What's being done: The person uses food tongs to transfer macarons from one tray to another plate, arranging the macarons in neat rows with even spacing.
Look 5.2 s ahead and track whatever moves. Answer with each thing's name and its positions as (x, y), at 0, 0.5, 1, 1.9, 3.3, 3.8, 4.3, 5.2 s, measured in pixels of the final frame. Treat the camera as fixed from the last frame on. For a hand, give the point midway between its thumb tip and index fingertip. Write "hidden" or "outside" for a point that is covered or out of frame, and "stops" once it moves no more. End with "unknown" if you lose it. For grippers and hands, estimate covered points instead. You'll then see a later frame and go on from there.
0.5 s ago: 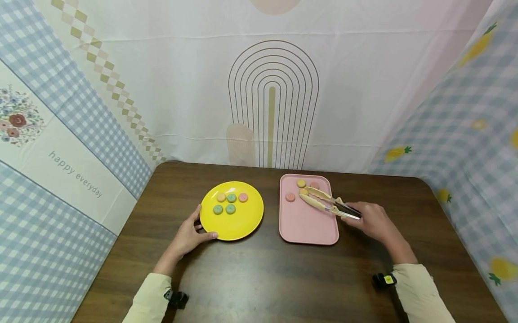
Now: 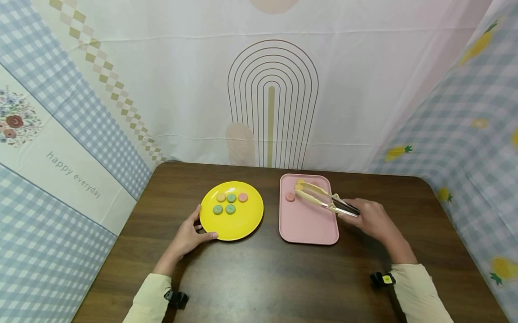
cream-tipped metal food tongs: (328, 199) (301, 198) (280, 205) (273, 213) (321, 208) (319, 208) (318, 207) (266, 208)
yellow-orange macaron: (299, 188) (272, 188) (250, 198) (244, 210) stops
pink macaron: (290, 196) (290, 196) (290, 196) (290, 196) (290, 196) (290, 196) (289, 193) (233, 200)
right hand: (343, 209) (317, 206) (297, 213) (288, 221) (334, 214) (333, 216) (332, 216) (279, 214)

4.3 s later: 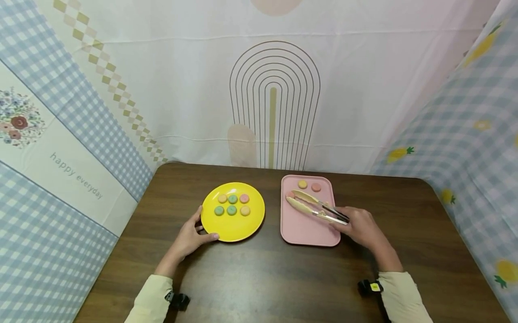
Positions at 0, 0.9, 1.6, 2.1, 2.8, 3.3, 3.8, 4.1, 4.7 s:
cream-tipped metal food tongs: (320, 208) (267, 209) (252, 225) (259, 219) (311, 197) (341, 194) (344, 195) (344, 196) (338, 194)
pink macaron: (291, 195) (234, 201) (219, 220) stops
right hand: (333, 217) (280, 216) (264, 228) (273, 223) (326, 204) (353, 200) (357, 203) (357, 203) (353, 203)

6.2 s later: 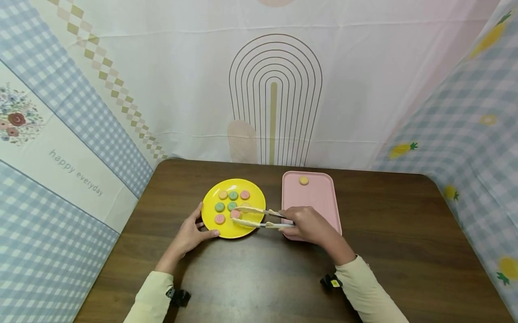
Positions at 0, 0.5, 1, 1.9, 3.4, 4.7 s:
cream-tipped metal food tongs: (267, 219) (263, 221) (276, 213) (331, 190) (330, 193) (280, 222)
yellow macaron: (303, 180) (303, 180) (303, 180) (303, 180) (301, 181) (248, 215)
right hand: (281, 222) (276, 224) (289, 219) (346, 197) (344, 201) (294, 225)

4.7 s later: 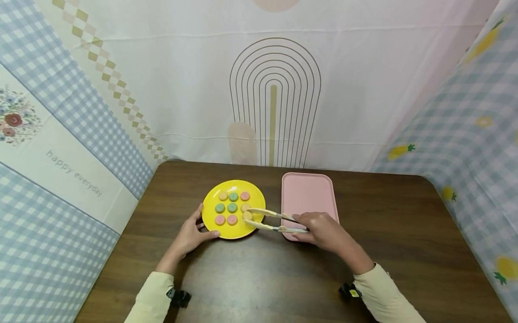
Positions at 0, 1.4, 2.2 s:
cream-tipped metal food tongs: (280, 223) (325, 206) (382, 210)
right hand: (294, 226) (340, 217) (385, 220)

